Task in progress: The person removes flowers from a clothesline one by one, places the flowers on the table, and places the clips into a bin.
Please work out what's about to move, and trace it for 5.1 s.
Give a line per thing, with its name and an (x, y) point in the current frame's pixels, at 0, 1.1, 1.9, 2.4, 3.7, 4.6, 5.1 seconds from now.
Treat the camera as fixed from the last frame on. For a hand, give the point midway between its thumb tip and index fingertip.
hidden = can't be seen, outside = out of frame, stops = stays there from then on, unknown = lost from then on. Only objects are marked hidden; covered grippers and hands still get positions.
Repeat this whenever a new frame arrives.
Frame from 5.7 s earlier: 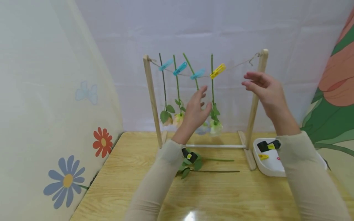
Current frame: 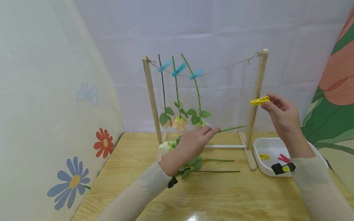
white rose: (180, 144) (181, 151) (181, 156) (183, 159) (186, 164) stops
yellow clothespin: (260, 101) (274, 119) (279, 125) (282, 127) (283, 143) (266, 150) (266, 150)
left hand: (201, 131) (210, 149) (208, 154) (208, 158) (205, 153) (194, 139) (189, 127)
right hand: (253, 100) (267, 117) (273, 123) (275, 124) (270, 136) (267, 129) (259, 119)

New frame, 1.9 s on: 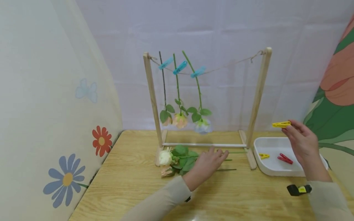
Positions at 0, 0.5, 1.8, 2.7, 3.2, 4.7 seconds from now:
white rose: (184, 157) (185, 159) (189, 166) stops
yellow clothespin: (281, 125) (284, 127) (283, 143) (267, 150) (267, 150) hidden
left hand: (209, 153) (209, 157) (205, 153) (194, 138) (190, 127) (186, 93)
right hand: (274, 122) (277, 124) (270, 136) (268, 129) (261, 119) (229, 81)

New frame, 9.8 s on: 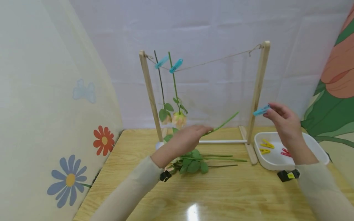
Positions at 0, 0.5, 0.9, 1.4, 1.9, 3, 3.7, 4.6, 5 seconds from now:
pale blue rose: (185, 140) (176, 148) (177, 152) (177, 157) (176, 165) (178, 172) (182, 177) stops
light blue clothespin: (261, 111) (277, 121) (282, 131) (285, 137) (284, 140) (286, 149) (279, 153) stops
left hand: (195, 132) (194, 143) (195, 150) (197, 156) (197, 160) (200, 163) (199, 156) (185, 134) (183, 126)
right hand: (254, 108) (269, 118) (275, 128) (277, 133) (273, 136) (274, 143) (268, 140) (255, 123) (248, 116)

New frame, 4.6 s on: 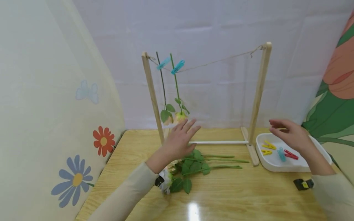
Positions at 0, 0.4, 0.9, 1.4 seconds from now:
left hand: (187, 135) (184, 128) (179, 116) (171, 105)
right hand: (257, 124) (250, 117) (240, 106) (227, 94)

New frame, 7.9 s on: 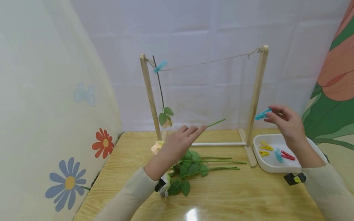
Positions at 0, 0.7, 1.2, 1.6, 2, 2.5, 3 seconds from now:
peach rose with green stem: (178, 139) (177, 152) (179, 159) (179, 163) stops
teal clothespin: (263, 114) (277, 125) (285, 130) (288, 134) (292, 135) (295, 138) (296, 139)
left hand: (184, 131) (190, 146) (193, 153) (196, 159) (196, 164) stops
right hand: (254, 112) (267, 122) (277, 127) (280, 130) (281, 131) (284, 133) (284, 134)

